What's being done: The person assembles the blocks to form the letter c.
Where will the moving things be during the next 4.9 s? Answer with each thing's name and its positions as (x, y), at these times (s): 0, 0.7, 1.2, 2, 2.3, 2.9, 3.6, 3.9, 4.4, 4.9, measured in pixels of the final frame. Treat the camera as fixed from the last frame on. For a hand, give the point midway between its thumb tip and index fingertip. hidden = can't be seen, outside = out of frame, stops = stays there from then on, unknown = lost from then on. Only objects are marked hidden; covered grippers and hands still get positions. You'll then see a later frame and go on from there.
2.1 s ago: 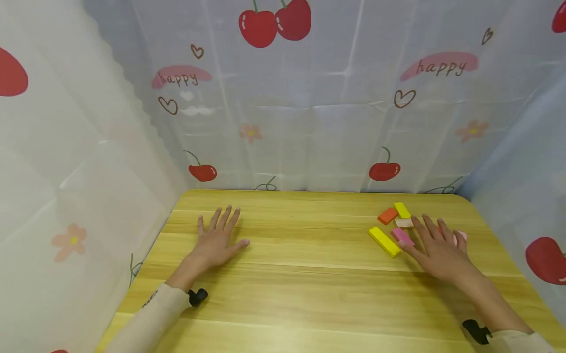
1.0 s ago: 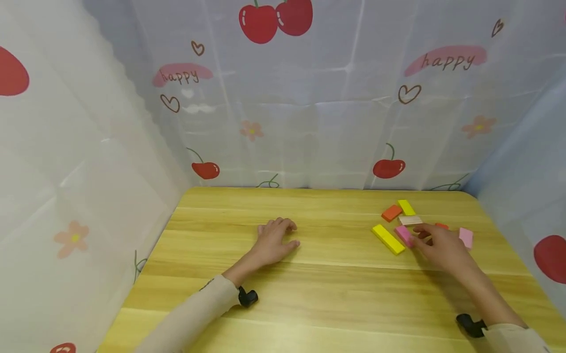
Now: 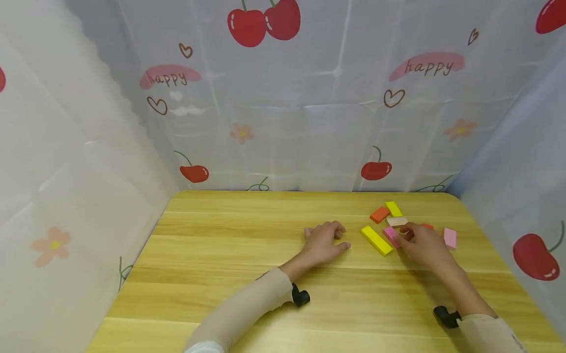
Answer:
long yellow block: (377, 240) (377, 240) (377, 239) (376, 242) (373, 243) (355, 243) (335, 243) (329, 245) (316, 246) (307, 246)
bright pink block: (392, 235) (391, 233) (391, 233) (391, 233) (389, 233) (386, 233) (381, 233) (377, 232) (370, 232) (364, 230)
left hand: (350, 238) (362, 229) (367, 231) (372, 233) (369, 233) (354, 232) (338, 233) (331, 235) (319, 235) (310, 236)
right hand: (399, 235) (399, 237) (401, 238) (399, 239) (396, 237) (392, 235) (385, 234) (382, 232) (375, 230) (369, 228)

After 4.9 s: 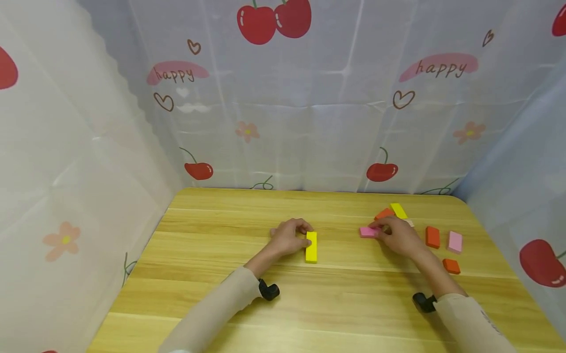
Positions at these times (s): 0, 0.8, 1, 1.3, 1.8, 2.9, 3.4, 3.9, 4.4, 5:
long yellow block: (311, 247) (296, 249) (294, 249) (290, 249) (287, 249) (284, 249) stops
bright pink block: (369, 232) (359, 230) (356, 229) (351, 229) (346, 228) (327, 225) (319, 225) (311, 225) (305, 225) (299, 226)
left hand: (315, 237) (300, 238) (297, 239) (293, 239) (290, 238) (287, 238) stops
right hand: (374, 230) (365, 227) (362, 227) (357, 226) (351, 225) (334, 221) (325, 220) (318, 220) (312, 221) (305, 220)

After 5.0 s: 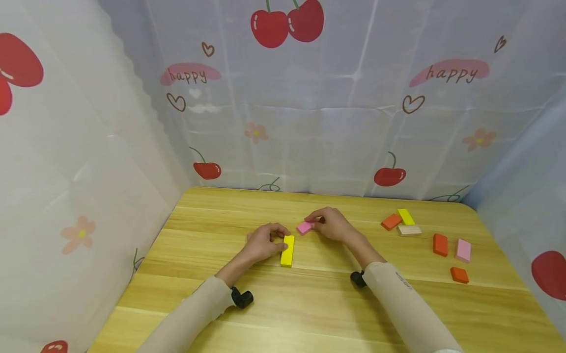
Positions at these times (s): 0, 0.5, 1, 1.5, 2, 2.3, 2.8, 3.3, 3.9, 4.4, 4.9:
orange block: (392, 222) (392, 222) (392, 222) (392, 222) (392, 222) (392, 222) (392, 222) (393, 223) (392, 223) (384, 221) (378, 221)
right hand: (311, 223) (307, 223) (304, 223) (302, 224) (303, 221) (324, 222) (382, 218) (395, 220) (396, 221) (388, 219) (381, 218)

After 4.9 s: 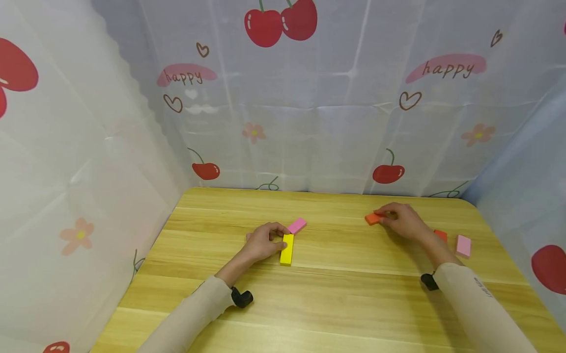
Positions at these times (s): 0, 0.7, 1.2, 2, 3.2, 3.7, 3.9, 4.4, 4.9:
orange block: (374, 219) (366, 218) (360, 216) (351, 217) (339, 216) (335, 216) (333, 216) (327, 218) (322, 218)
right hand: (379, 216) (371, 215) (366, 215) (357, 214) (345, 214) (340, 215) (338, 215) (333, 216) (327, 217)

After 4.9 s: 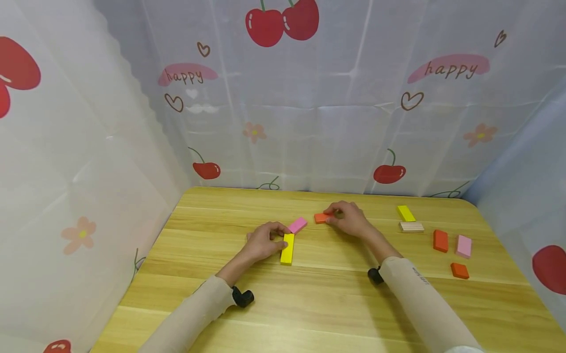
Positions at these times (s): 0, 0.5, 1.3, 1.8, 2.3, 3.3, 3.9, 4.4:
right hand: (328, 217) (324, 216) (320, 216) (318, 216) (321, 213) (398, 223) (417, 227) (419, 226)

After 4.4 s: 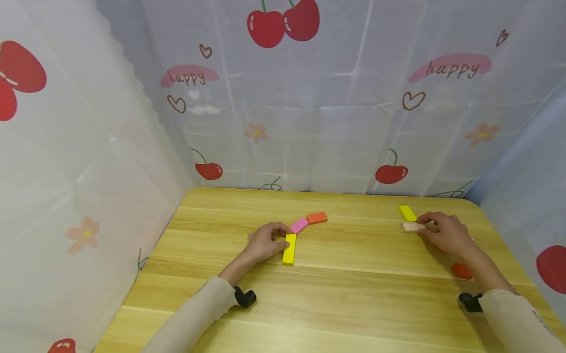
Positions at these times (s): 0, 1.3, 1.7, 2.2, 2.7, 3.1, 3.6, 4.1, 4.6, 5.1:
plain wooden block: (413, 227) (402, 227) (398, 226) (393, 226) (388, 225) (382, 224) (378, 222) (373, 222) (369, 221) (364, 220)
right hand: (421, 226) (411, 228) (405, 227) (401, 226) (394, 225) (390, 225) (385, 224) (380, 223) (376, 223) (370, 221)

